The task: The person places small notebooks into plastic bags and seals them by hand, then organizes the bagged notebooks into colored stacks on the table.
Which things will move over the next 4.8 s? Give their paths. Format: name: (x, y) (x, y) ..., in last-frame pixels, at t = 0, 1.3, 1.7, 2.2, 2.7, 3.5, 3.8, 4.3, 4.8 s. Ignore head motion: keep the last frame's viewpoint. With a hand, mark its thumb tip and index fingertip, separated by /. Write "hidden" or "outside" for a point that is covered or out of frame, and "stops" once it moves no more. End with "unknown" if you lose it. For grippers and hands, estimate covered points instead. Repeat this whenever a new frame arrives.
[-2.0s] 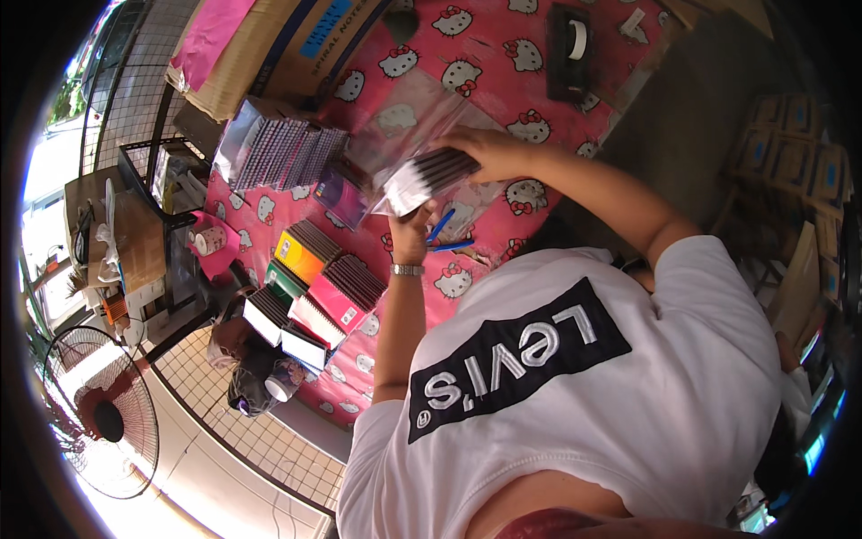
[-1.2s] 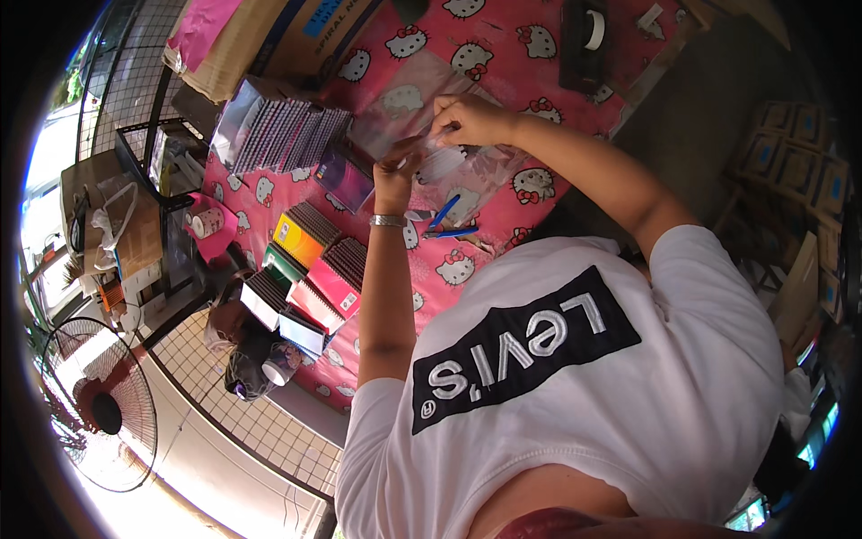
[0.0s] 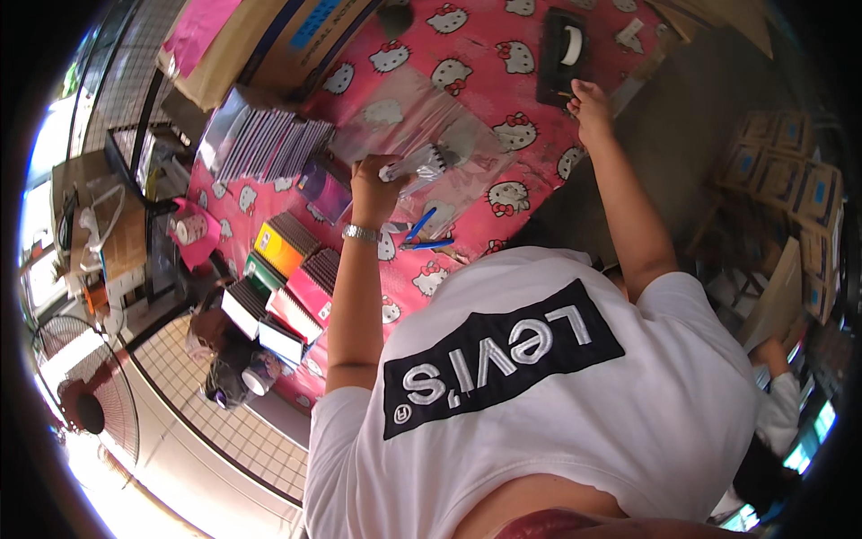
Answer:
plastic-wrapped bundle of notebooks: (420, 164) (412, 174) (419, 175) (314, 191) (312, 200) stops
bundle of colored spiral notebooks: hidden hidden hidden hidden (245, 304) (243, 308) (233, 338) (314, 341) (344, 351)
green spiral notebook: hidden hidden hidden (262, 276) (263, 273) (242, 306) (235, 338) (318, 341) hidden
yellow spiral notebook: (279, 249) (279, 249) (279, 249) (279, 249) (279, 249) (279, 249) (279, 249) (252, 282) (347, 352)
left hand: (409, 179)/(399, 160) (407, 187)/(397, 171) (425, 197)/(398, 167) (324, 189)/(296, 190) (231, 307)/(221, 312) (246, 319)/(238, 313) (240, 354)/(231, 343) (312, 352)/(306, 337) (329, 365)/(332, 346)
right hand: (573, 81)/(572, 82) (405, 177)/(404, 145) (459, 162)/(428, 144) (325, 178)/(340, 169) (259, 249)/(262, 238) (251, 310)/(248, 287) (230, 310)/(221, 283) (258, 278)/(245, 259) (293, 304)/(279, 279)

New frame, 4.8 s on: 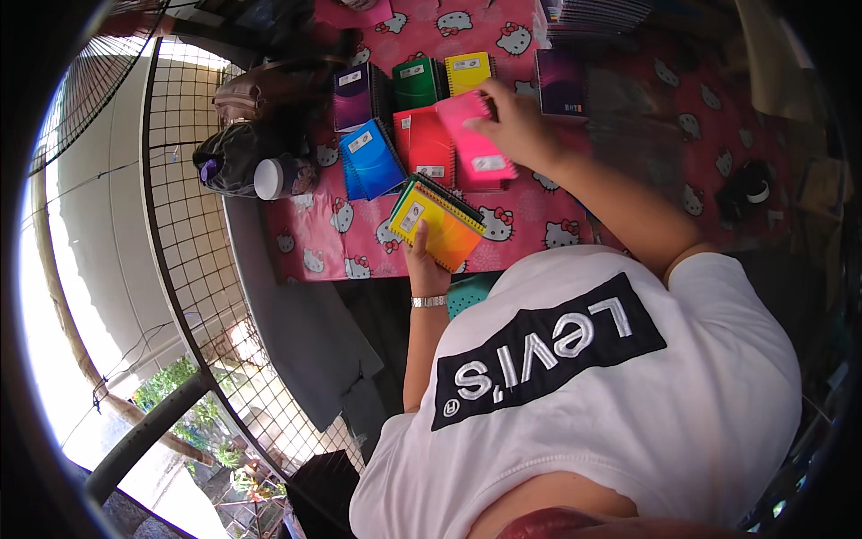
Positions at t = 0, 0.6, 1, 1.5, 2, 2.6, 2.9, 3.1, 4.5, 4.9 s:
bundle of colored spiral notebooks: (438, 222) (426, 244) (424, 245) (447, 263) (635, 175) (638, 171) (651, 164) (637, 167) (654, 137) (654, 137)
pink spiral notebook: (475, 135) (426, 246) hidden hidden hidden hidden hidden hidden hidden hidden
red spiral notebook: (431, 146) (411, 125) (420, 251) (439, 272) hidden hidden hidden hidden hidden hidden
blue spiral notebook: (372, 159) (372, 159) (374, 156) (362, 202) (625, 196) hidden hidden hidden hidden hidden
left hand: (413, 221)/(423, 206) (400, 247)/(420, 229) (418, 251)/(420, 233) (408, 283)/(429, 247) (623, 194)/(617, 168) (629, 188)/(631, 152) (623, 186)/(623, 155) (613, 186)/(622, 158) (567, 198)/(568, 181) (605, 168)/(607, 157)
right hand: (467, 131)/(478, 98) (398, 188)/(388, 187) (377, 135)/(381, 109) (364, 190)/(352, 139) (636, 202)/(643, 158) (634, 188)/(653, 145) (654, 215)/(686, 160) (641, 191)/(665, 145) (610, 202)/(613, 198) (618, 173)/(617, 162)

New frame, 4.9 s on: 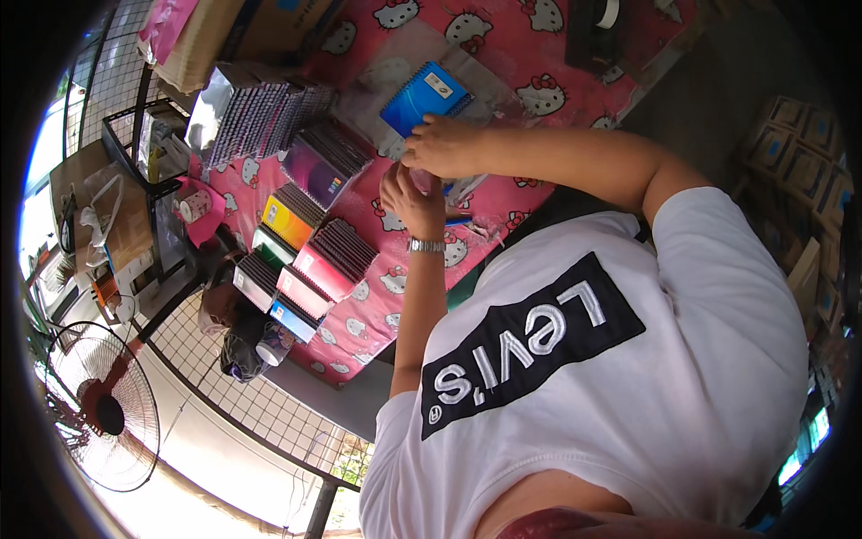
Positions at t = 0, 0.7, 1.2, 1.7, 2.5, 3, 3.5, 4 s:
clear plastic wrapper: (438, 172) (477, 131) (417, 62) (429, 107) (425, 111) (447, 86) (433, 102) (431, 97)
left hand: (421, 174)/(412, 166) (480, 138)/(442, 109) (464, 131)/(445, 104) (392, 129)/(386, 115) (405, 138)/(382, 108) (417, 112)/(405, 98) (409, 111)/(409, 102) (420, 112)/(416, 112)
right hand: (431, 170)/(423, 160) (399, 108)/(397, 95) (393, 59)/(390, 56) (430, 99)/(422, 88) (419, 105)/(414, 96) (459, 67)/(454, 65) (456, 127)/(449, 102) (478, 110)/(476, 78)

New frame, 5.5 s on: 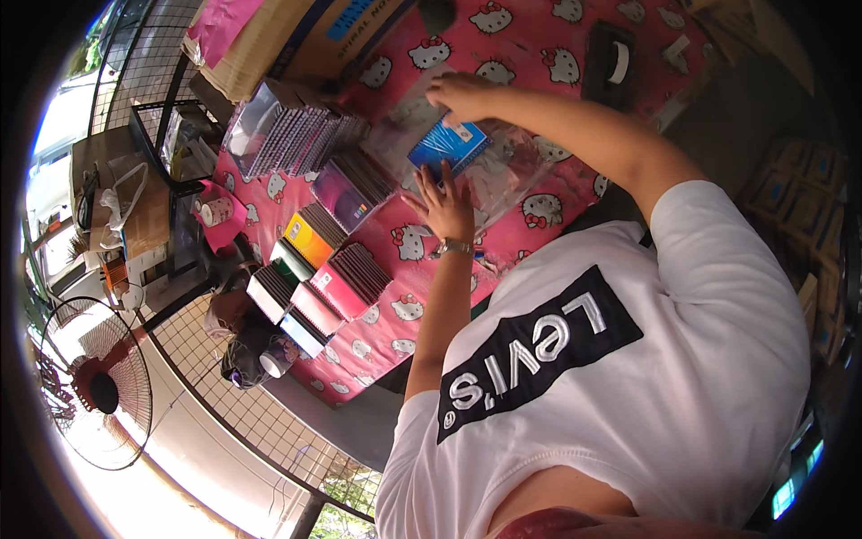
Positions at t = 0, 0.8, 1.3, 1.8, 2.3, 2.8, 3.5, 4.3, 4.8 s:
bundle of colored spiral notebooks: (448, 146) (463, 188) (463, 195) (465, 172) (463, 171) (463, 170) (455, 203) (459, 194) (459, 205)
clear plastic wrapper: (451, 139) (453, 166) (456, 178) (467, 169) (464, 169) (464, 168) (453, 197) (451, 183) (457, 204)
left hand: (468, 182)/(445, 159) (443, 192)/(444, 170) (455, 212)/(456, 195) (451, 193)/(444, 189) (453, 191)/(440, 171) (450, 189)/(429, 167) (454, 219)/(427, 184) (437, 195)/(442, 178) (453, 215)/(445, 194)
right hand: (448, 132)/(437, 111) (471, 175)/(459, 165) (482, 211)/(481, 196) (571, 104)/(576, 99) (561, 132)/(557, 130) (457, 167)/(470, 142) (482, 206)/(465, 161) (468, 187)/(457, 164) (480, 209)/(476, 194)

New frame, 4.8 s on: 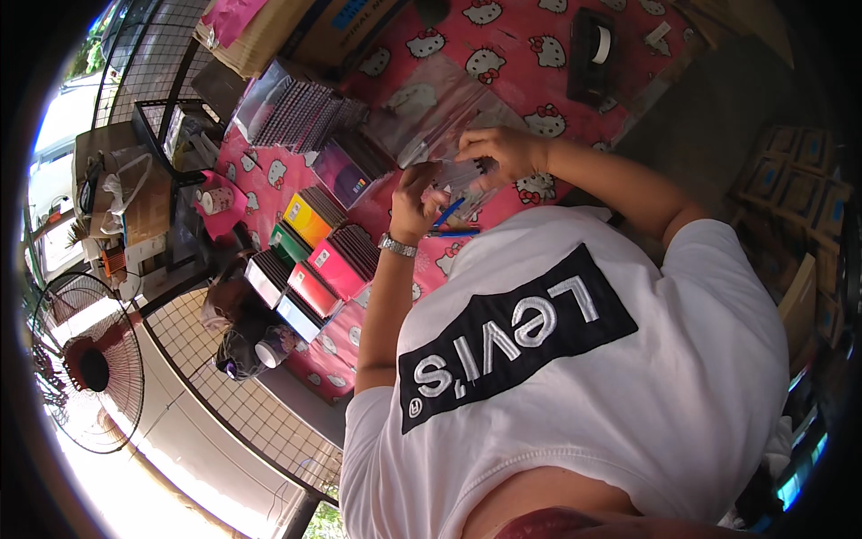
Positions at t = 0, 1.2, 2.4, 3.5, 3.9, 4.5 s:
bundle of colored spiral notebooks: (455, 178) (455, 156) (391, 165) (334, 175) stops
clear plastic wrapper: (453, 175) (455, 156) (392, 164) hidden hidden hidden
green spiral notebook: (287, 243) (287, 243) (287, 243) (287, 245) (269, 280) (258, 283)
left hand: (449, 187)/(441, 166) (438, 172)/(432, 156) (378, 182)/(348, 170) (283, 283)/(268, 282) (260, 292)/(258, 286) (260, 292)/(254, 284)
right hand: (475, 179)/(471, 165) (576, 113)/(574, 114) (398, 160)/(395, 128) (278, 233)/(272, 223) (256, 272)/(252, 249) (252, 288)/(245, 265)

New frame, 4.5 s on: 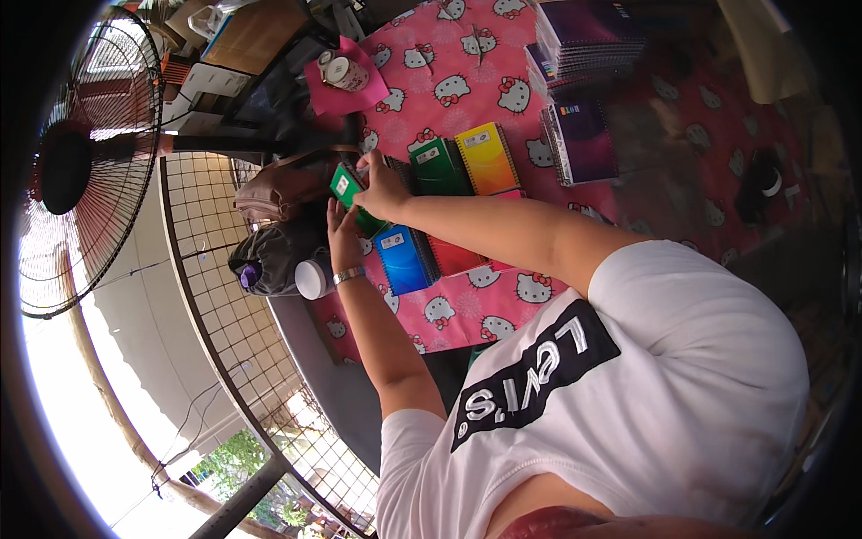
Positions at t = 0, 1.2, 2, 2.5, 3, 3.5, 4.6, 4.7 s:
bunch of spiral notebooks with purple cover: (366, 193) (351, 203) (457, 288) (489, 317) (501, 332) (458, 342) (470, 351) (473, 351)
green spiral notebook: (354, 195) (340, 208) (419, 279) (445, 300) (466, 300) hidden hidden hidden
yellow spiral notebook: (486, 159) (481, 162) (470, 291) (494, 318) (537, 336) (496, 336) (507, 337) (510, 337)
pink spiral notebook: (504, 233) (504, 233) (504, 233) (504, 217) (499, 329) (483, 344) (497, 344) (499, 342)
red spiral notebook: (455, 255) (455, 255) (455, 255) (455, 255) (447, 236) (449, 340) (461, 347) (468, 350)
blue spiral notebook: (403, 259) (403, 259) (403, 259) (403, 259) (403, 259) (397, 260) (413, 321) (427, 330)
left hand: (354, 208)/(344, 194) (339, 213)/(338, 201) (432, 295)/(436, 266) (461, 315)/(468, 295) (478, 324)/(485, 303) (425, 352)/(437, 321) (425, 363)/(441, 327) (422, 366)/(441, 327)
right hand: (356, 197)/(363, 165) (486, 150)/(501, 136) (454, 267)/(441, 237) (499, 205)/(494, 187) (440, 219)/(437, 192) (400, 260)/(397, 222) (406, 316)/(367, 287) (417, 325)/(373, 296)

